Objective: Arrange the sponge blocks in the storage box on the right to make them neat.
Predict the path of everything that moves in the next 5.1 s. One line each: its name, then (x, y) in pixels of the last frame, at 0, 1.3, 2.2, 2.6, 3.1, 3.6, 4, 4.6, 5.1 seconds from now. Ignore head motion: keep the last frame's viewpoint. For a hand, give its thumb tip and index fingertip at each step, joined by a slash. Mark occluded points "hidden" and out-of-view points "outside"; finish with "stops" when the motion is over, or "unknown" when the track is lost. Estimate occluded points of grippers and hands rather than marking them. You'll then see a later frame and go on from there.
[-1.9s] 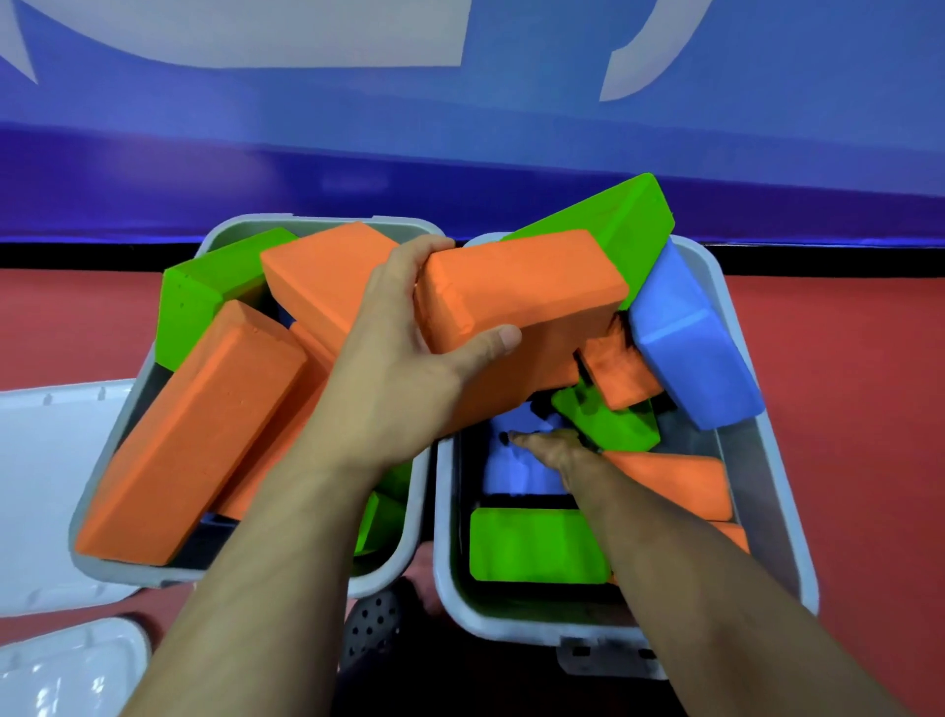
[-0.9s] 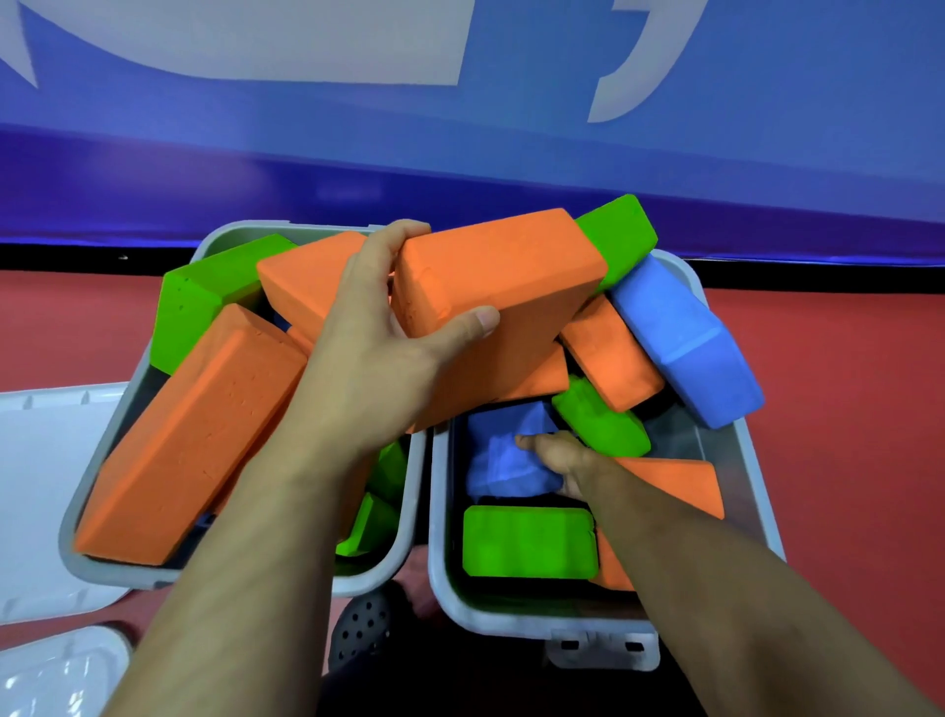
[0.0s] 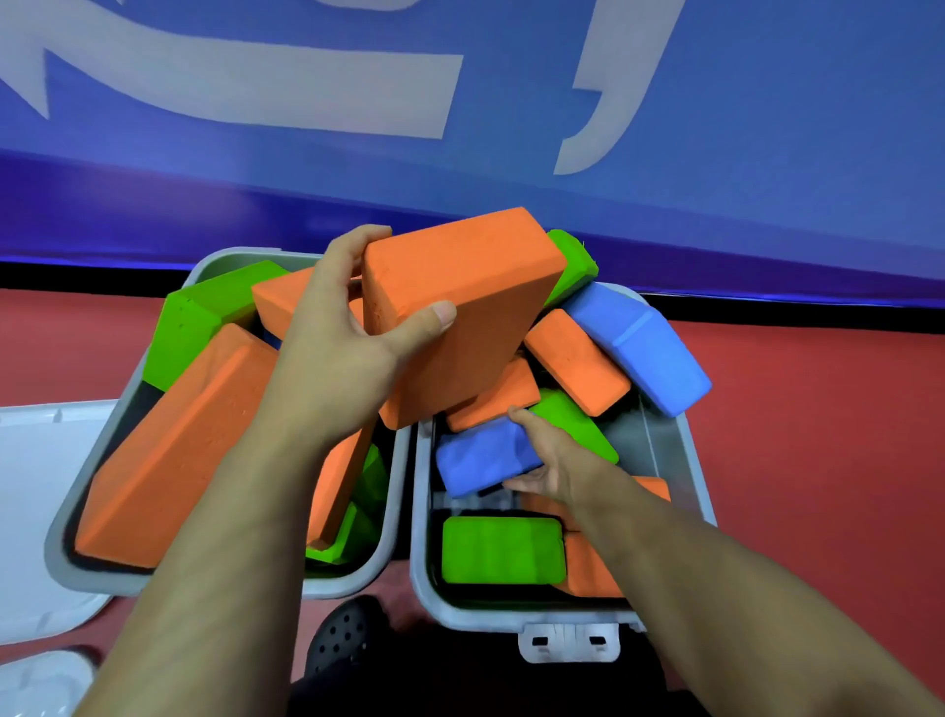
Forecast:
orange sponge block: (464, 303) (245, 173) (392, 147) (472, 199) (470, 228) (486, 225) (485, 232) (500, 239) (510, 250)
blue sponge block: (487, 455) (512, 333) (642, 289) (625, 271) (629, 282) (625, 268) (635, 260) (642, 256) (627, 257)
left hand: (449, 302)/(390, 227) (261, 206)/(59, 87) (395, 171)/(231, 68) (465, 195)/(329, 97) (465, 216)/(342, 122) (482, 214)/(356, 117) (481, 216)/(358, 121) (497, 224)/(384, 130) (508, 239)/(402, 148)
right hand: (502, 410)/(506, 435) (538, 368)/(574, 356) (702, 304)/(675, 323) (656, 321)/(651, 324) (683, 299)/(666, 322) (720, 247)/(665, 294) (730, 237)/(676, 297) (667, 267)/(709, 253) (639, 300)/(687, 236)

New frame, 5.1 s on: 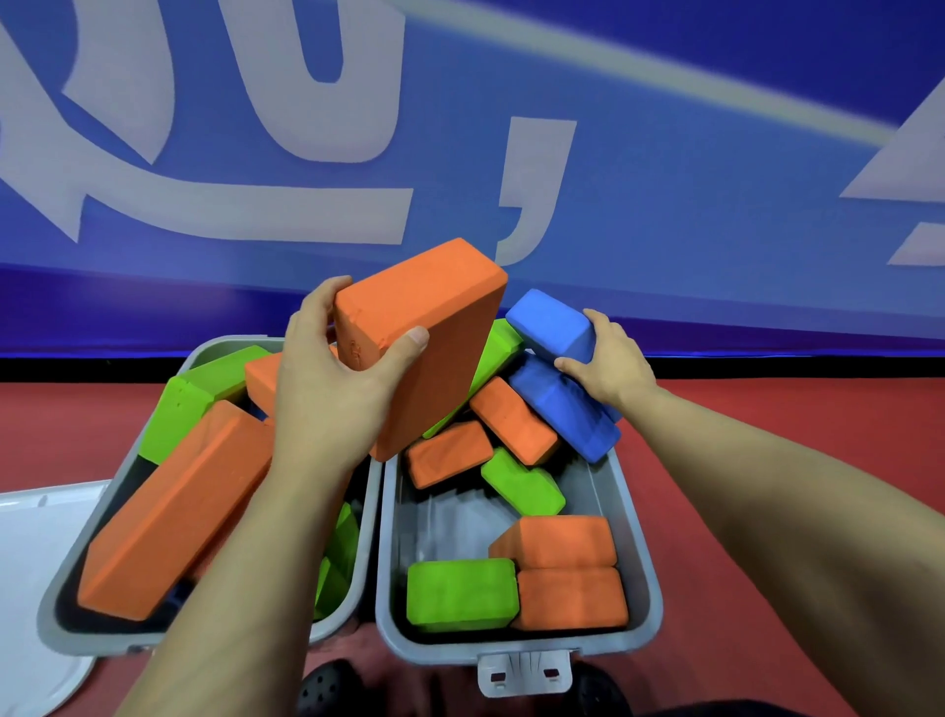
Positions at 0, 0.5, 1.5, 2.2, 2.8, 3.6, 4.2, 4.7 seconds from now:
orange sponge block: (424, 334) (433, 338) (472, 473) (470, 526) (462, 531) (458, 529) (469, 534) (462, 528)
blue sponge block: (552, 328) (554, 328) (567, 352) stops
left hand: (418, 328)/(351, 275) (430, 334)/(362, 277) (453, 473)/(432, 410) (480, 540)/(468, 483) (480, 527)/(463, 501) (493, 547)/(470, 502) (501, 543)/(480, 508) (508, 550)/(490, 497)
right hand: (556, 362)/(589, 311) (547, 366)/(605, 308) (502, 474)/(509, 410) (499, 552)/(508, 492) (528, 549)/(523, 506) (528, 557)/(525, 496) (529, 554)/(525, 501) (538, 584)/(529, 499)

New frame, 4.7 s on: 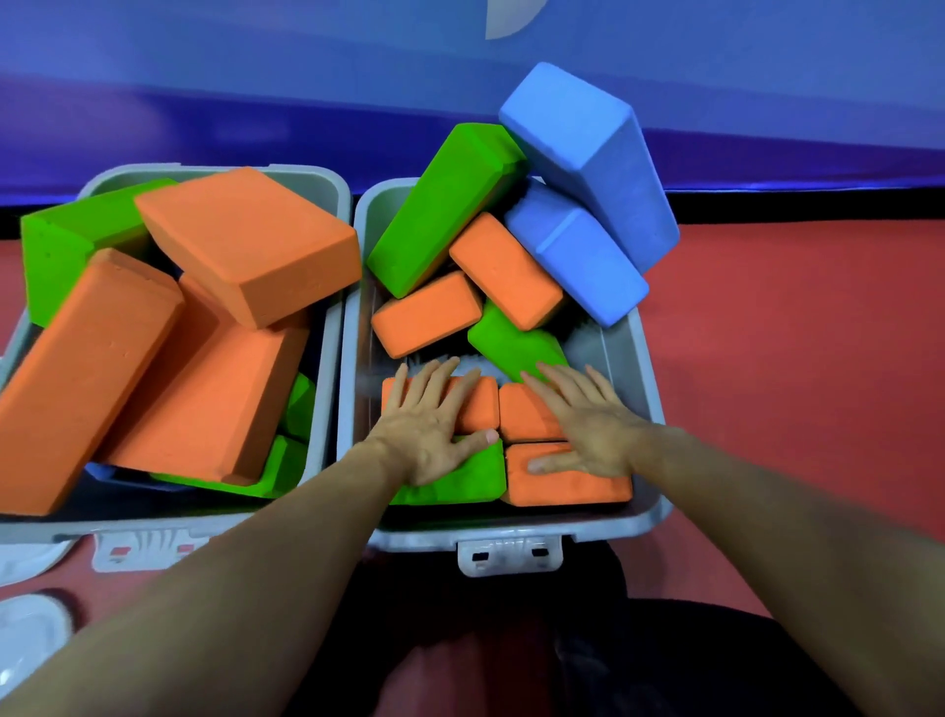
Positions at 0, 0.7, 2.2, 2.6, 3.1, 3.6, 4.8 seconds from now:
green sponge block: (515, 344) (515, 344) (520, 338) (533, 344) (538, 349) stops
left hand: (494, 431)/(476, 368) (485, 426)/(462, 371) (499, 356)/(482, 313) (495, 368)/(481, 346) (512, 376)/(501, 337) (513, 377)/(494, 339) (515, 406)/(464, 334)
right hand: (529, 468)/(525, 370) (522, 448)/(518, 373) (508, 367)/(556, 379) (533, 371)/(582, 341) (551, 351)/(584, 316) (546, 347)/(584, 319) (517, 369)/(543, 329)

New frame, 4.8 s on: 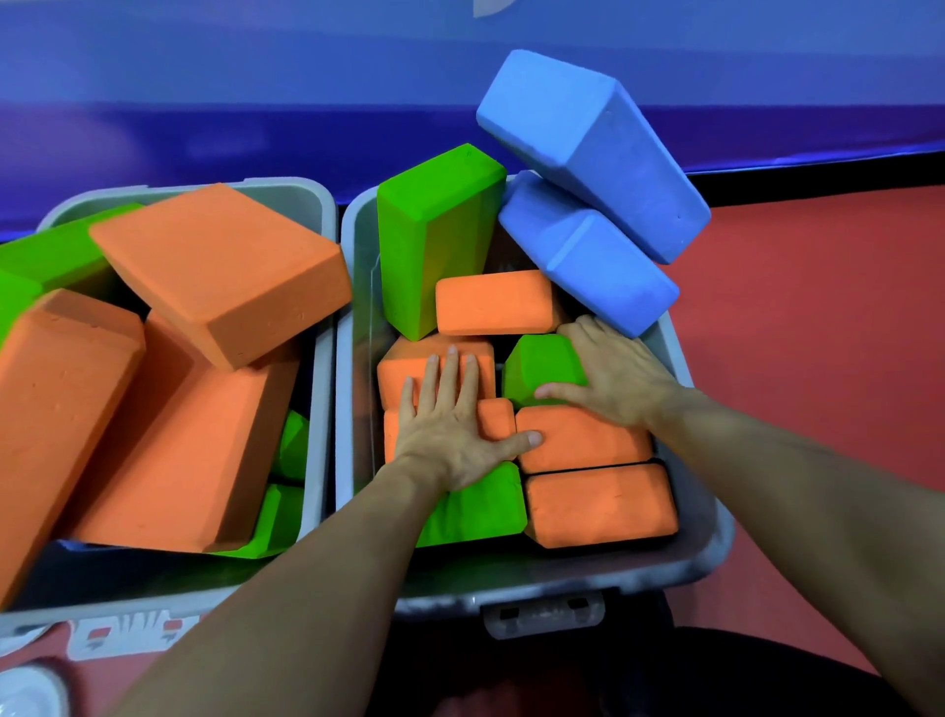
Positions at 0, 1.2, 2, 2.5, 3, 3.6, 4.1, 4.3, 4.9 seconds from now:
orange sponge block: (436, 368) (436, 368) (457, 368) (455, 363) (457, 364) (452, 365) (458, 362) (455, 365) (466, 360)
left hand: (538, 435)/(472, 353) (535, 423)/(480, 344) (463, 377)/(456, 347) (465, 365)/(414, 322) (473, 321)/(400, 357) (423, 325)/(404, 369) (426, 331)/(417, 368) (419, 324)/(415, 370) (496, 344)/(435, 293)
right hand: (536, 390)/(561, 340) (537, 439)/(565, 382) (542, 420)/(558, 364) (543, 421)/(558, 365) (544, 423)/(560, 366) (544, 422)/(561, 366) (552, 421)/(568, 366) (546, 420)/(562, 367) (540, 419)/(559, 364)

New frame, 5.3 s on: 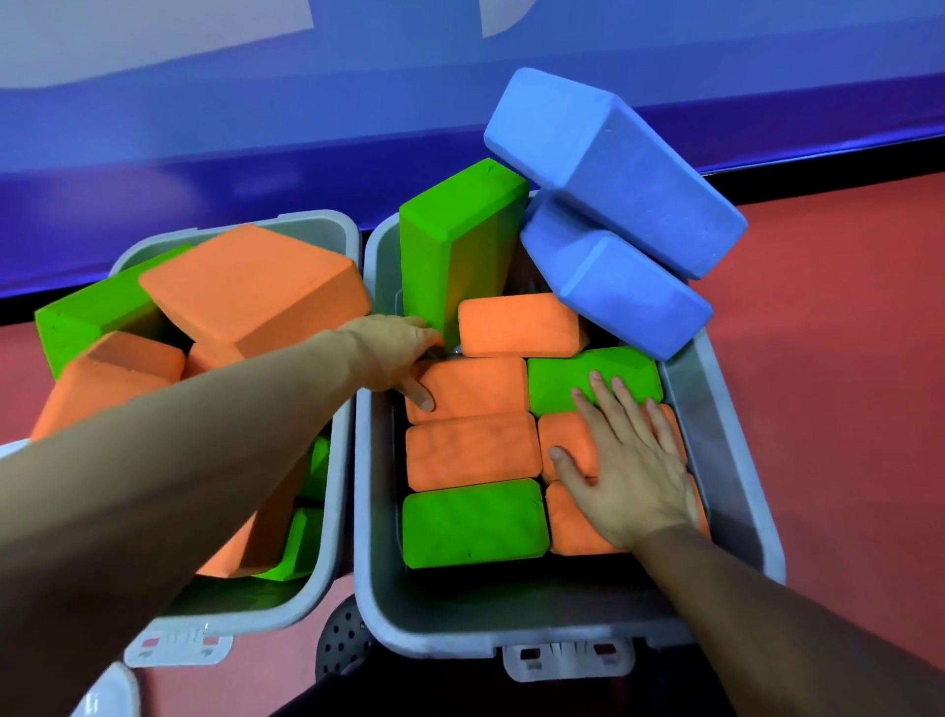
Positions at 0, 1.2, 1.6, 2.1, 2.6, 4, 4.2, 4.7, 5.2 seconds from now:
left hand: (434, 412)/(437, 347) (482, 393)/(421, 384) (452, 337)/(443, 337) (428, 418)/(456, 371) (432, 409)/(452, 364) (500, 375)/(450, 362) (499, 380)/(446, 347) (479, 310)/(440, 329) (468, 233)/(469, 288)
right hand: (561, 448)/(583, 389) (562, 446)/(582, 388) (560, 445)/(581, 386) (560, 445)/(580, 387) (563, 448)/(580, 388) (558, 444)/(577, 384) (560, 446)/(577, 383) (594, 374)/(615, 361) (586, 248)/(674, 133)

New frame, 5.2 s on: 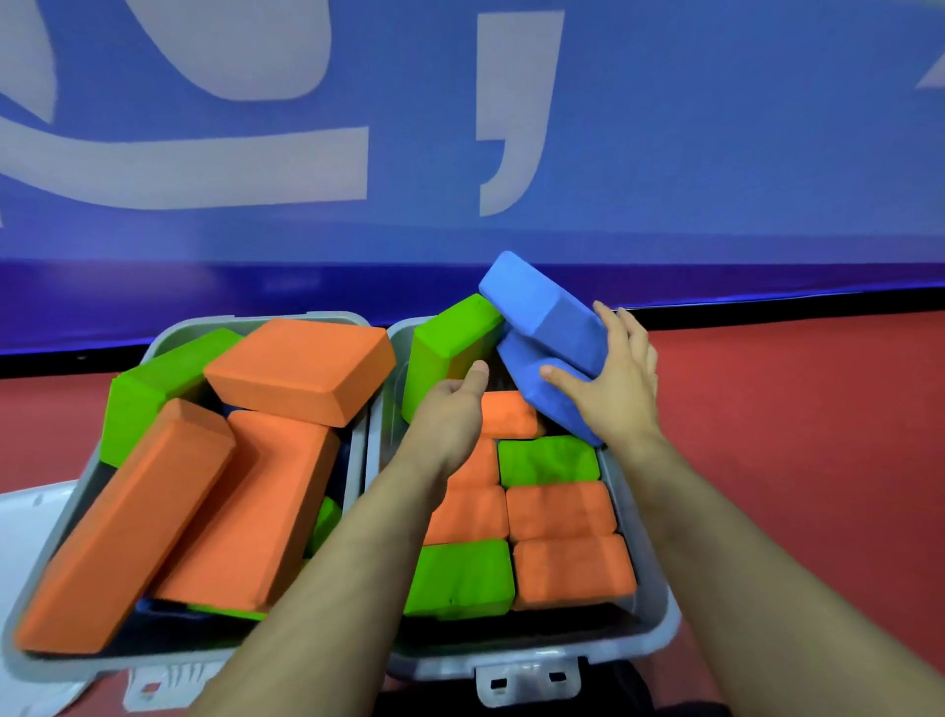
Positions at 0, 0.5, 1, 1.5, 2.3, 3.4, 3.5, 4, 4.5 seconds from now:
blue sponge block: (546, 310) (521, 312) (503, 448) (502, 534) (509, 512) stops
blue sponge block: (543, 381) (543, 381) (543, 381) (543, 381) (543, 365) (604, 302) (606, 303) (603, 299) (615, 296)
green sponge block: (449, 349) (449, 349) (449, 349) (449, 349) (449, 349) (464, 391) stops
left hand: (480, 357)/(476, 389) (440, 326)/(446, 367) (430, 408)/(442, 412) (450, 489)/(443, 496) (480, 391)/(449, 398) (473, 411)/(441, 374) (468, 414)/(439, 382) (468, 411)/(451, 358) (484, 404)/(458, 361)
right hand: (547, 367)/(599, 306) (507, 366)/(529, 300) (549, 397)/(592, 361) (526, 493)/(568, 477) (575, 354)/(550, 394) (602, 320)/(616, 335) (606, 320)/(618, 335) (596, 315)/(626, 325) (606, 311)/(633, 322)

